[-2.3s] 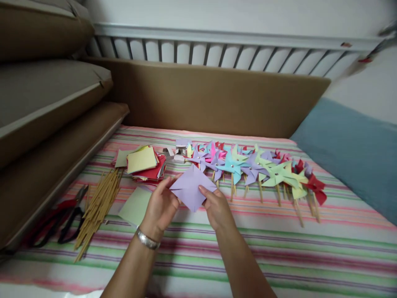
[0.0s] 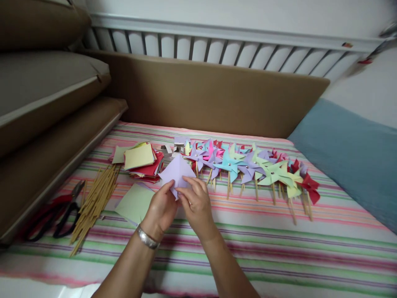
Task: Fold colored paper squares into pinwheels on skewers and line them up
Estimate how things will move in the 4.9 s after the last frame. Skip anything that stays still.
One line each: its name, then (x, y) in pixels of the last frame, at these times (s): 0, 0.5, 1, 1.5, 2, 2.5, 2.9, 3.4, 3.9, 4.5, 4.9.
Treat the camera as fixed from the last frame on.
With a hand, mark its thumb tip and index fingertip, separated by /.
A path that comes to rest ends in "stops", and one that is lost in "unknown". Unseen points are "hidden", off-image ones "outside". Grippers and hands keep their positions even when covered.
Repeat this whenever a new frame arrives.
lavender paper square: (177, 175) (177, 176) (177, 179) (182, 181) (184, 180) (185, 190) (186, 196) (177, 187) (169, 185) (171, 186) (176, 187)
left hand: (176, 181)/(183, 176) (176, 180)/(179, 177) (178, 181)/(177, 178) (184, 183)/(184, 183) (188, 186)/(188, 180) (185, 190)/(185, 183) (188, 196)/(188, 189) (180, 187)/(179, 185) (171, 186)/(171, 182) (172, 186)/(172, 185) (179, 190)/(179, 187)
right hand: (184, 192)/(174, 188) (181, 194)/(173, 195) (181, 193)/(178, 194) (187, 187)/(187, 190) (189, 187)/(190, 190) (194, 186)/(199, 174) (189, 196)/(190, 183) (186, 192)/(190, 177) (188, 197)/(180, 195) (186, 197)/(179, 196) (184, 197)/(181, 197)

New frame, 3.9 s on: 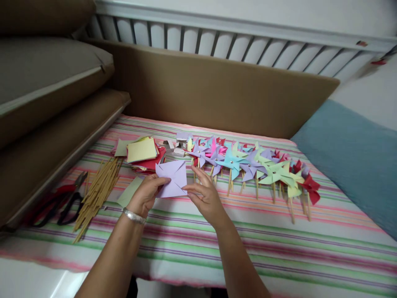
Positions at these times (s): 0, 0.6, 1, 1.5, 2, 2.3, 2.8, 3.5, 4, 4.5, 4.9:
lavender paper square: (172, 179) (173, 180) (178, 181) (183, 182) (183, 184) (183, 184) (194, 196) (194, 199) (194, 183) (184, 180) (172, 176)
left hand: (173, 180)/(173, 176) (175, 180)/(174, 179) (182, 184)/(181, 182) (185, 187)/(185, 185) (186, 190)/(187, 187) (187, 190)/(187, 188) (192, 202)/(190, 204) (191, 200)/(193, 195) (197, 185)/(197, 181) (185, 179)/(184, 177) (173, 174)/(171, 173)
right hand: (190, 191)/(182, 190) (188, 192)/(181, 190) (186, 192)/(183, 192) (186, 189)/(188, 193) (187, 189)/(189, 194) (187, 189)/(189, 194) (198, 197)/(194, 184) (193, 199)/(194, 199) (197, 181)/(196, 182) (195, 181)/(197, 176) (189, 192)/(178, 186)

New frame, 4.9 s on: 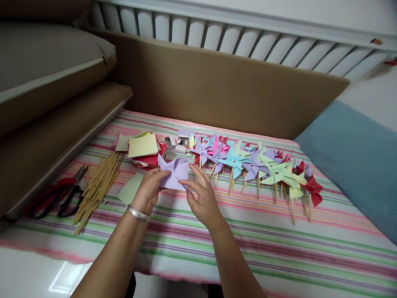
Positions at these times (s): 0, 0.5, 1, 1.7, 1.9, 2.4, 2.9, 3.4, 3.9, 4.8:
lavender paper square: (174, 173) (185, 180) (187, 182) (192, 197) (194, 196) (193, 183) (171, 174) (174, 177) (179, 177) (181, 181)
left hand: (175, 171)/(173, 170) (187, 180)/(186, 178) (191, 185)/(189, 184) (192, 199)/(189, 201) (194, 193)/(191, 184) (197, 182)/(195, 178) (174, 171)/(171, 170) (177, 174)/(175, 173) (184, 179)/(183, 176) (187, 182)/(186, 180)
right hand: (190, 189)/(179, 183) (188, 184)/(187, 185) (189, 186)/(189, 186) (195, 198)/(189, 185) (194, 192)/(194, 177) (195, 180)/(202, 170) (189, 184)/(187, 179) (187, 187)/(179, 179) (186, 185)/(184, 186) (186, 187)/(186, 189)

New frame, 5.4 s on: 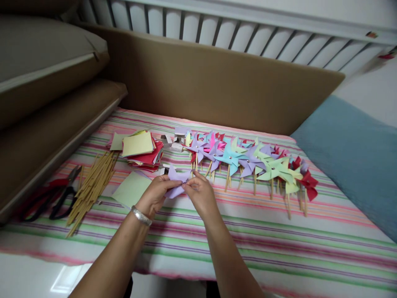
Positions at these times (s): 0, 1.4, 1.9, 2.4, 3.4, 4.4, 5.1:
lavender paper square: (177, 182) (148, 284) outside outside outside outside (145, 297)
left hand: (185, 182)/(184, 180) (150, 293)/(153, 277) outside outside outside outside outside/(142, 292)
right hand: (184, 185)/(184, 187) (155, 278)/(162, 276) outside/(125, 282) (169, 193)/(172, 187) unknown

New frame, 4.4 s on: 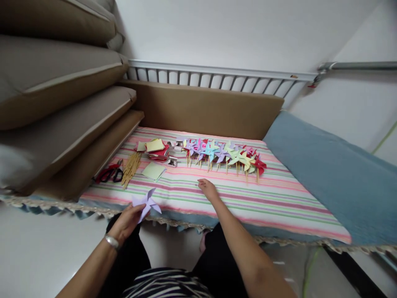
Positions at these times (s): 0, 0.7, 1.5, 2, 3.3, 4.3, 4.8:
lavender paper square: (147, 204) (167, 194) (180, 176) (178, 178) (184, 179) stops
left hand: (147, 205)/(147, 202) (167, 194)/(165, 193) (185, 174)/(182, 174) (182, 177)/(180, 176) (188, 178)/(187, 176) stops
right hand: (196, 185)/(198, 182) (195, 180)/(195, 180) (185, 177)/(184, 178) (184, 178)/(182, 178) (188, 178)/(188, 178) (187, 176)/(188, 177) (186, 176)/(187, 170)

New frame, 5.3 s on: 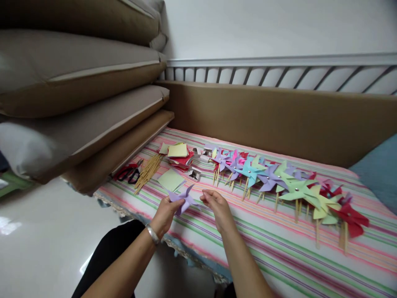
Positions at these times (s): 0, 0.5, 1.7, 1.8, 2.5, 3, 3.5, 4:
lavender paper square: (185, 199) (174, 201) (170, 203) (170, 202) (195, 206) (200, 205) (197, 203) (196, 202)
small metal pin: (185, 199) (175, 201) hidden hidden hidden hidden hidden hidden
left hand: (186, 200)/(186, 198) (175, 201)/(175, 200) (171, 202)/(173, 201) (171, 202)/(173, 201) (188, 205)/(188, 205) (191, 201)/(194, 200) (187, 197)/(192, 196) (187, 198)/(190, 198)
right hand: (204, 192)/(202, 192) (190, 180)/(187, 179) (153, 165)/(152, 167) (152, 158)/(149, 160) (197, 197)/(191, 194) (204, 202)/(199, 196) (202, 202)/(196, 196) (201, 201)/(196, 197)

